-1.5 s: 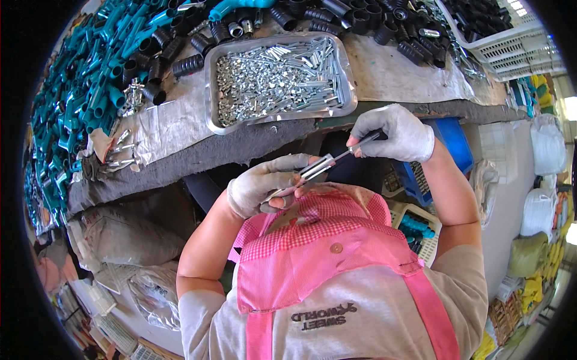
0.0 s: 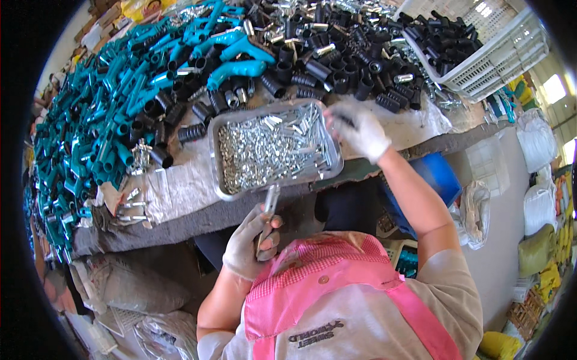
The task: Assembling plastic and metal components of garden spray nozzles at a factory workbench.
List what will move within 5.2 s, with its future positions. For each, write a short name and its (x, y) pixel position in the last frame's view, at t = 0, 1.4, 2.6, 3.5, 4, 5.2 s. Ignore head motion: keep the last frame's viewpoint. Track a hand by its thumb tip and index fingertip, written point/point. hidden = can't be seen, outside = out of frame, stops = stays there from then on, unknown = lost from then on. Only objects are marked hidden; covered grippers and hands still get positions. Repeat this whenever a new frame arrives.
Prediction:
silver metal valve tube: (270, 202) (260, 193) (250, 193) (186, 195) (170, 179) (176, 169)
left hand: (260, 216)/(268, 209) (253, 211)/(257, 202) (244, 211)/(247, 200) (190, 211)/(194, 207) (177, 189)/(168, 182) (187, 185)/(173, 172)
right hand: (331, 122)/(327, 115) (331, 53)/(338, 55) (354, 45)/(354, 51) (310, 45)/(311, 50) (298, 21)/(303, 17) (128, 104)/(127, 84)

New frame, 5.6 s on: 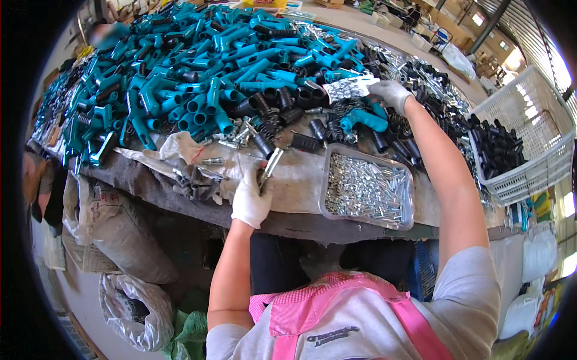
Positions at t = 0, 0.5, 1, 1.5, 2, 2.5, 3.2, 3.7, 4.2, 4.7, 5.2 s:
silver metal valve tube: (272, 163) (267, 164) (259, 164) (342, 199) (318, 204) (303, 200) (348, 227) (348, 258) (378, 247) (361, 231) (352, 219)
loose white work glove: (348, 88) (251, 22) (215, 80) stops
teal slotted nozzle barrel: hidden hidden hidden hidden hidden hidden (380, 200) (380, 243) (369, 253) (358, 234) (348, 224)
left hand: (268, 181)/(261, 164) (265, 179)/(257, 165) (263, 176)/(256, 165) (330, 212)/(332, 200) (311, 217)/(311, 212) (299, 211)/(295, 206) (349, 226)/(351, 220) (363, 239)/(365, 242) (366, 241)/(370, 248) (349, 233)/(355, 237) (339, 224)/(345, 227)
right hand: (364, 89)/(364, 92) (296, 31)/(290, 34) (326, 133)/(320, 126) (360, 193)/(345, 181) (324, 145)/(320, 139) (273, 96)/(278, 89) (391, 193)/(391, 180) (400, 221)/(390, 230) (387, 224)/(373, 235) (388, 188)/(387, 186) (381, 211)/(379, 205)

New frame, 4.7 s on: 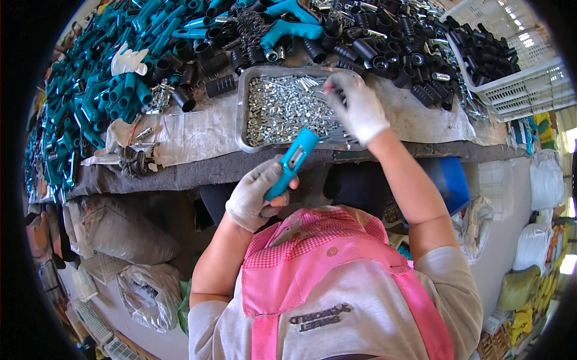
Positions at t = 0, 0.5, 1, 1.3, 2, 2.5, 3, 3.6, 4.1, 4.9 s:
silver metal valve tube: (295, 157) (284, 145) (276, 167) (271, 181) (261, 213) (273, 202) (270, 202) (267, 205) (264, 208) (268, 218)
teal slotted nozzle barrel: (291, 163) (281, 152) (289, 151) (296, 155) (252, 157) (261, 144) (272, 148) (271, 147) (247, 154) (265, 148)
left hand: (276, 163)/(291, 166) (267, 154)/(280, 156) (282, 165)/(285, 153) (293, 187)/(285, 159) (238, 158)/(257, 157) (252, 147)/(267, 142) (264, 156)/(273, 146) (263, 156)/(272, 145) (243, 155)/(256, 157) (254, 147)/(280, 144)
right hand: (327, 99)/(328, 97) (317, 129)/(314, 122) (298, 168)/(302, 158) (296, 169)/(288, 155) (276, 106)/(278, 101) (277, 150)/(275, 144) (279, 151)/(285, 146) (276, 156)/(284, 148) (295, 117)/(294, 112) (288, 154)/(283, 145)

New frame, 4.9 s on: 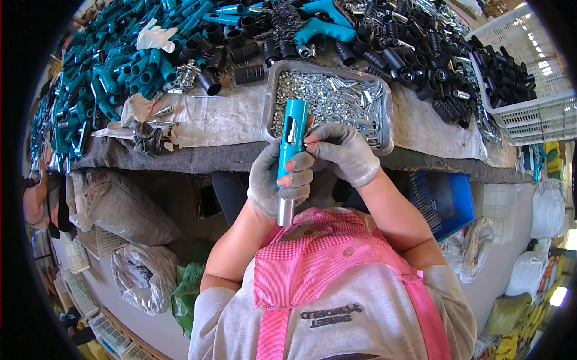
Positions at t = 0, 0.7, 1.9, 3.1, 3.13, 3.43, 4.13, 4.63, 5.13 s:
silver metal valve tube: (286, 211) (300, 201) (299, 168) (244, 156) (246, 158) (255, 152) (286, 149) hidden hidden
teal slotted nozzle barrel: (291, 142) (294, 139) (263, 117) (225, 97) (227, 98) (237, 90) (270, 89) (309, 115) (315, 153)
black plastic sleeve: hidden hidden hidden hidden hidden hidden (473, 49) (422, 66) (341, 145)
black plastic sleeve: hidden hidden hidden hidden hidden hidden (463, 77) (397, 61) (409, 119)
left hand: (279, 139)/(308, 140) (281, 136)/(310, 137) (247, 118)/(273, 106) (219, 97)/(236, 96) (218, 99)/(237, 98) (227, 91)/(246, 90) (258, 88)/(277, 90) (311, 130)/(307, 120) (327, 165)/(319, 129)
right hand: (313, 150)/(309, 142) (309, 188)/(308, 152) (300, 179)/(301, 183) (341, 61)/(338, 38) (348, 61)/(343, 38) (484, 85)/(496, 83) (467, 51)/(472, 47) (410, 66)/(429, 60) (333, 150)/(333, 133)

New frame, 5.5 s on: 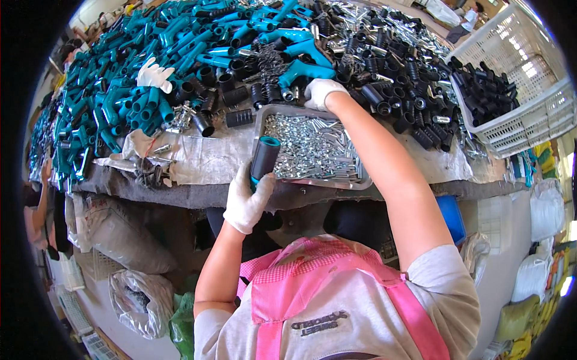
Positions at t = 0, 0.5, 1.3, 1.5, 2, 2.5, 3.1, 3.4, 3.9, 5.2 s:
teal slotted nozzle barrel: (264, 160) (270, 168) (268, 187) (256, 192) (289, 234) (295, 260) (292, 269) (297, 253) (281, 232) (279, 223)
black plastic sleeve: (264, 159) (270, 167) (267, 190) (255, 194) (297, 229) (304, 256) (304, 264) (308, 251) (288, 225) (286, 216)
teal pistol-grip nozzle handle: (304, 70) (304, 70) (297, 70) (299, 65) (343, 207) (346, 238) (341, 212) (351, 243) (329, 213) (338, 201)
left hand: (272, 178)/(264, 164) (281, 182)/(261, 167) (279, 200)/(271, 187) (267, 201)/(257, 186) (296, 243)/(295, 224) (304, 271)/(311, 257) (293, 280)/(315, 276) (302, 258)/(300, 241) (287, 237)/(284, 218) (288, 228)/(285, 207)
right hand: (308, 106)/(309, 100) (326, 110)/(317, 103) (302, 75)/(302, 49) (311, 75)/(312, 51) (349, 227)/(341, 203) (347, 252)/(344, 242) (343, 244)/(337, 247) (346, 256)/(340, 257) (346, 254)/(334, 223) (359, 231)/(344, 183)

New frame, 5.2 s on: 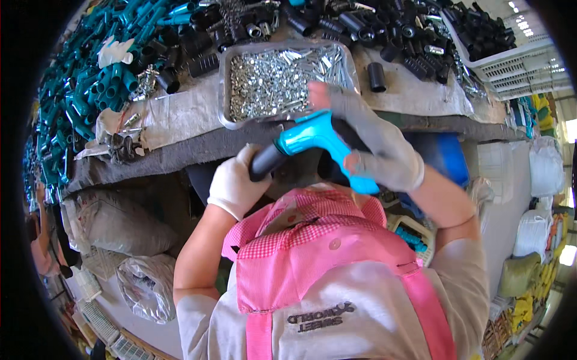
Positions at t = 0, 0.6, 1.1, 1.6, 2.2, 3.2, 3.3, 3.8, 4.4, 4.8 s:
teal slotted nozzle barrel: (260, 169) (291, 218) (301, 220) (293, 184) (294, 219) (288, 211) (287, 213) (298, 214) (286, 203) (296, 212)
black plastic sleeve: (267, 161) (302, 213) (312, 217) (303, 180) (304, 213) (302, 201) (301, 204) (308, 208) (296, 196) (303, 206)
teal pistol-grip nozzle handle: (323, 135) (354, 193) (364, 198) (355, 138) (353, 187) (348, 170) (346, 172) (338, 157) (342, 172) (342, 183)
left hand: (271, 174)/(264, 151) (305, 236)/(311, 221) (308, 240)/(315, 227) (292, 192)/(291, 168) (309, 234)/(314, 218) (308, 224)/(301, 195) (308, 226)/(303, 201) (307, 232)/(310, 223) (302, 215)/(300, 188) (313, 222)/(308, 202)
right hand: (345, 162)/(321, 104) (361, 190)/(349, 178) (366, 189)/(360, 183) (355, 109)/(335, 120) (360, 197)/(348, 185) (350, 195)/(341, 191) (349, 199)/(343, 192) (345, 186)/(343, 186) (341, 193)/(332, 192) (347, 195)/(337, 183)

